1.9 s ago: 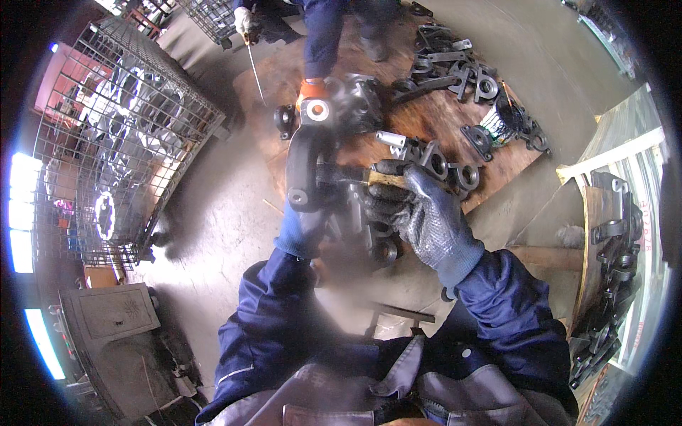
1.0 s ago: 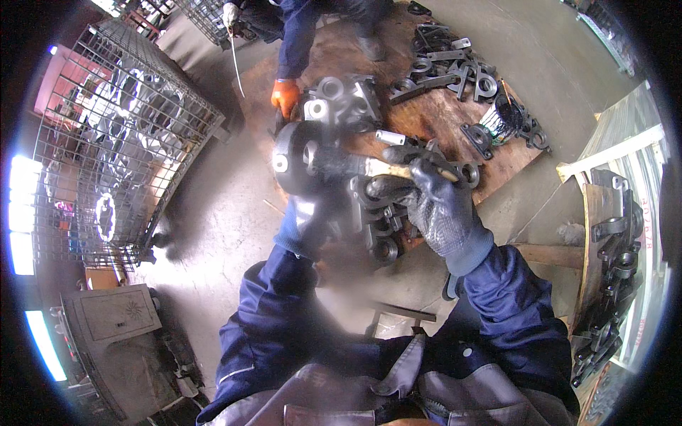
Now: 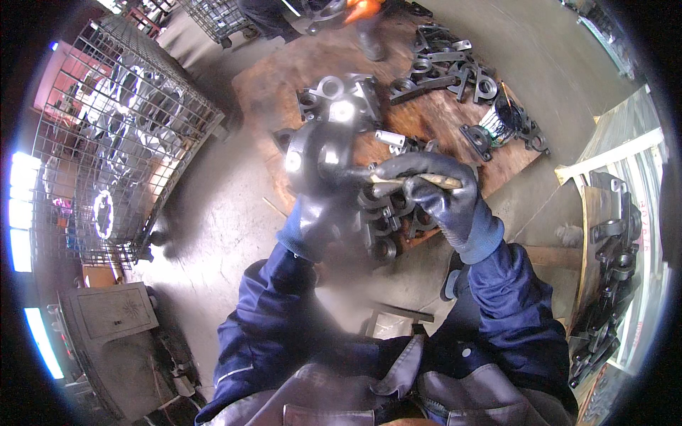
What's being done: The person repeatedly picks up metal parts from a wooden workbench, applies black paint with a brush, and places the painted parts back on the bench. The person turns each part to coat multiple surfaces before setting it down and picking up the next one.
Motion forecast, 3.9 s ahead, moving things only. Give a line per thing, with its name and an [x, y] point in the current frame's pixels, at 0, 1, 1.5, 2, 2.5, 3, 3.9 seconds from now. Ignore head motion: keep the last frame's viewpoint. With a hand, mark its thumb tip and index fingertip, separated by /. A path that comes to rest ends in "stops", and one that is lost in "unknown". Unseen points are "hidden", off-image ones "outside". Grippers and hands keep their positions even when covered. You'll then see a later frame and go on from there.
wooden-handled paintbrush: [382, 178] [377, 170] [383, 165] [388, 177] [446, 126] [427, 125] [471, 119]
metal bearing housing: [322, 158] [321, 160] [320, 158] [330, 167] [344, 159] [412, 190] [374, 172]
left hand: [353, 193]/[356, 187] [348, 184]/[346, 169] [351, 184]/[344, 165] [354, 196]/[350, 169] [350, 181]/[334, 159] [384, 198]/[375, 170] [364, 221]/[375, 206]
right hand: [410, 180]/[389, 171] [418, 164]/[387, 153] [419, 164]/[389, 151] [417, 163]/[392, 163] [468, 134]/[453, 122] [456, 131]/[432, 117] [509, 123]/[485, 109]

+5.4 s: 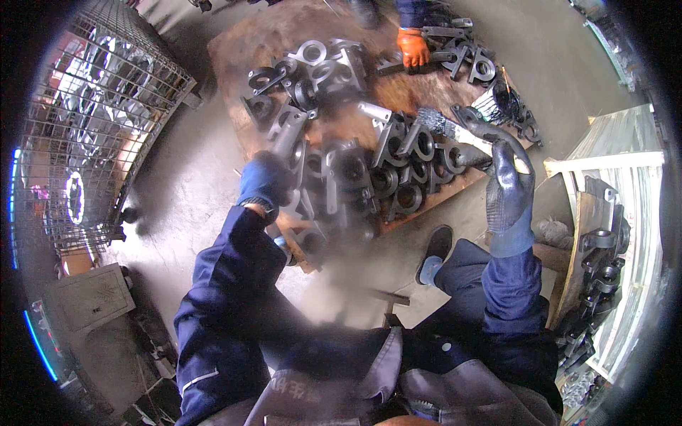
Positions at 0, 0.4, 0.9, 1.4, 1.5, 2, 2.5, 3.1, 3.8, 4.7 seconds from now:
wooden-handled paintbrush: [466, 135] [475, 138] [476, 129] [474, 127] [472, 126] [456, 109] [414, 119] [397, 101] [403, 174] [369, 176]
metal bearing housing: hidden hidden hidden [338, 92] [336, 88] [352, 84] [400, 192] [381, 199] [296, 131] [295, 144]
left hand: [288, 177]/[277, 167] [306, 172]/[293, 161] [309, 168]/[304, 165] [343, 97]/[338, 91] [344, 95]/[338, 91] [359, 90]/[367, 73] [405, 191]/[411, 151] [402, 236]/[406, 198] [318, 162]/[315, 138] [324, 166]/[318, 141]
right hand: [501, 144]/[480, 131] [502, 150]/[492, 131] [494, 149]/[498, 124] [499, 142]/[493, 131] [492, 144]/[490, 127] [479, 123]/[458, 107] [441, 140]/[413, 113] [443, 122]/[409, 103] [454, 177]/[422, 158] [399, 169]/[372, 159]

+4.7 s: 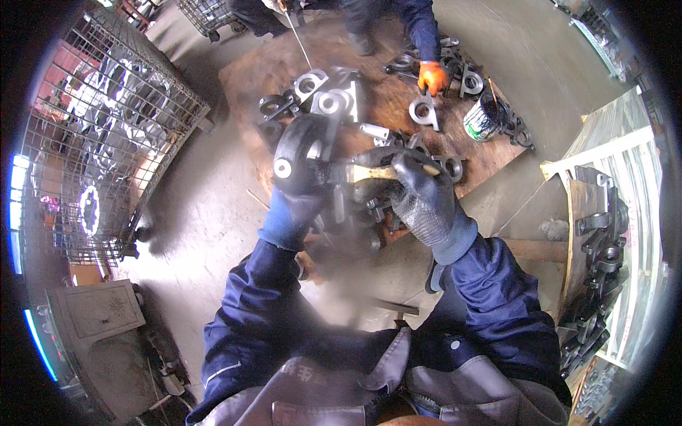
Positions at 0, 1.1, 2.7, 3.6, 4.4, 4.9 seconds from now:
wooden-handled paintbrush: [368, 173] [367, 160] [364, 160] [364, 166] [360, 159] [369, 170]
right hand: [391, 164]/[369, 159] [407, 161]/[375, 148] [387, 164]/[368, 145] [395, 162]/[370, 155] [406, 155]/[371, 142] [399, 161]/[370, 153]

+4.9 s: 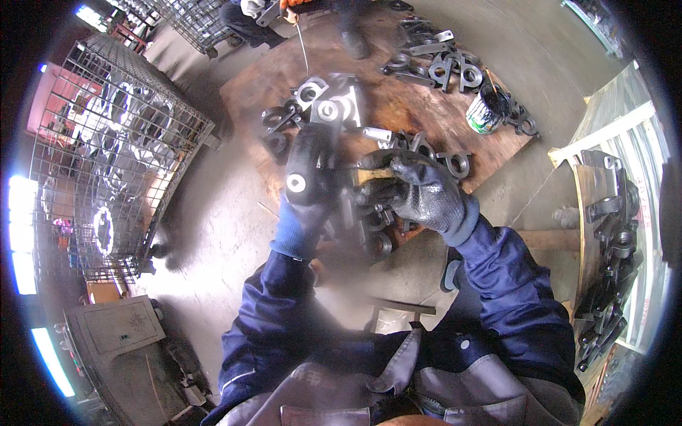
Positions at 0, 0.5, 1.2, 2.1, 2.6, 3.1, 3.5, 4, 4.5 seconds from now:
wooden-handled paintbrush: [368, 175] [392, 157] [402, 130] [385, 211] [381, 229] [377, 225] [448, 144] [470, 119] [472, 123]
metal bearing housing: [313, 165] [318, 161] [399, 188] [354, 214] [353, 216] [356, 215] [377, 197] [393, 187] [335, 162]
left hand: [335, 185]/[323, 163] [333, 176]/[318, 144] [381, 209]/[368, 175] [365, 234]/[346, 232] [366, 238]/[351, 235] [363, 239]/[353, 240] [367, 240]/[374, 241] [376, 230]/[385, 225] [349, 206]/[330, 177]
right hand: [397, 164]/[367, 158] [422, 144]/[401, 144] [425, 128]/[406, 120] [402, 214]/[393, 203] [396, 249]/[367, 229] [393, 239]/[372, 227] [464, 145]/[454, 133] [498, 122]/[481, 127] [496, 124]/[481, 133]

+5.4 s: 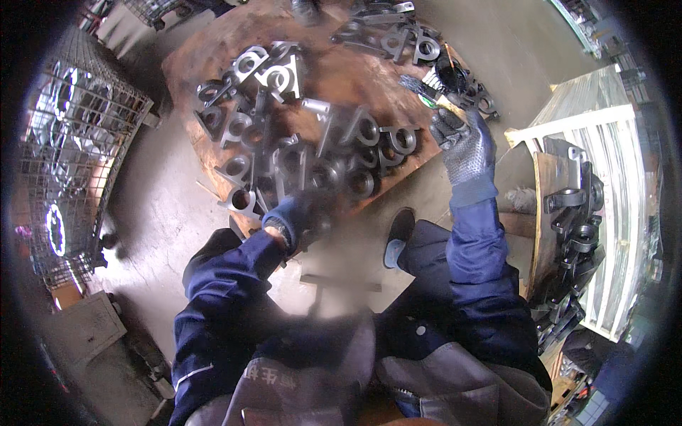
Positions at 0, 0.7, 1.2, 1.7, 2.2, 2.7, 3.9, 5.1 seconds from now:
wooden-handled paintbrush: [442, 102] [505, 109] [465, 85] [467, 83] [472, 90] [471, 94] [487, 112] [350, 65]
metal bearing housing: [325, 197] [376, 89] [365, 94] stops
metal bearing housing: hidden hidden hidden hidden hidden hidden [254, 103] [333, 169]
left hand: [325, 210]/[330, 201] [387, 100]/[372, 106] [354, 101]/[348, 91] [307, 183]/[301, 178] [305, 193]/[296, 194] [298, 197]/[297, 188] [270, 103]/[257, 105] [340, 179]/[349, 160]
right hand: [473, 109]/[452, 100] [516, 115]/[510, 108] [472, 80]/[475, 85] [471, 86]/[467, 80] [476, 91]/[476, 86] [481, 100]/[481, 100] [497, 128]/[489, 123] [386, 83]/[369, 85]

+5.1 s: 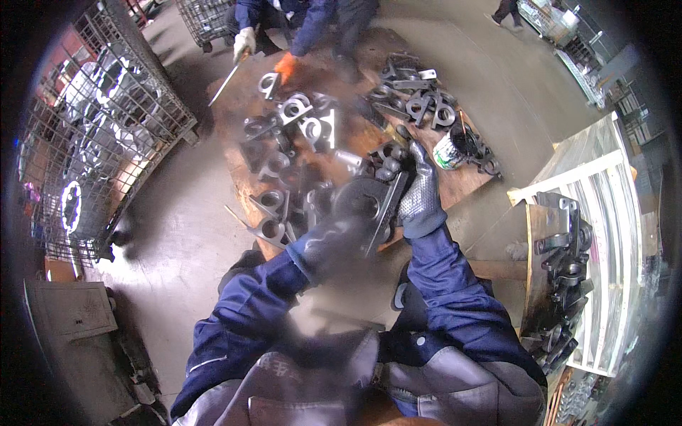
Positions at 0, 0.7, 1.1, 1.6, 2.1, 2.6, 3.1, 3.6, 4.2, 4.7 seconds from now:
wooden-handled paintbrush: [390, 129] [349, 169] [320, 179] [316, 186] [321, 179] [325, 173] [319, 180] [319, 170] [331, 174] [320, 184]
metal bearing housing: [370, 208] [276, 168] [264, 173] [266, 172] [261, 168] [265, 170] [262, 166] stops
left hand: [377, 215]/[384, 202] [293, 192]/[286, 167] [283, 180]/[279, 157] [288, 183]/[284, 157] [277, 186]/[279, 173] [280, 186]/[276, 174] [289, 189]/[285, 175] [290, 186]/[286, 181] [291, 188]/[290, 181] [288, 194]/[287, 184]
right hand: [415, 146]/[403, 147] [376, 171]/[371, 163] [352, 183]/[339, 178] [348, 179]/[331, 180] [361, 173]/[336, 169] [356, 176]/[333, 170] [345, 176]/[329, 171] [345, 173]/[330, 164] [358, 178]/[343, 170] [340, 189]/[330, 178]

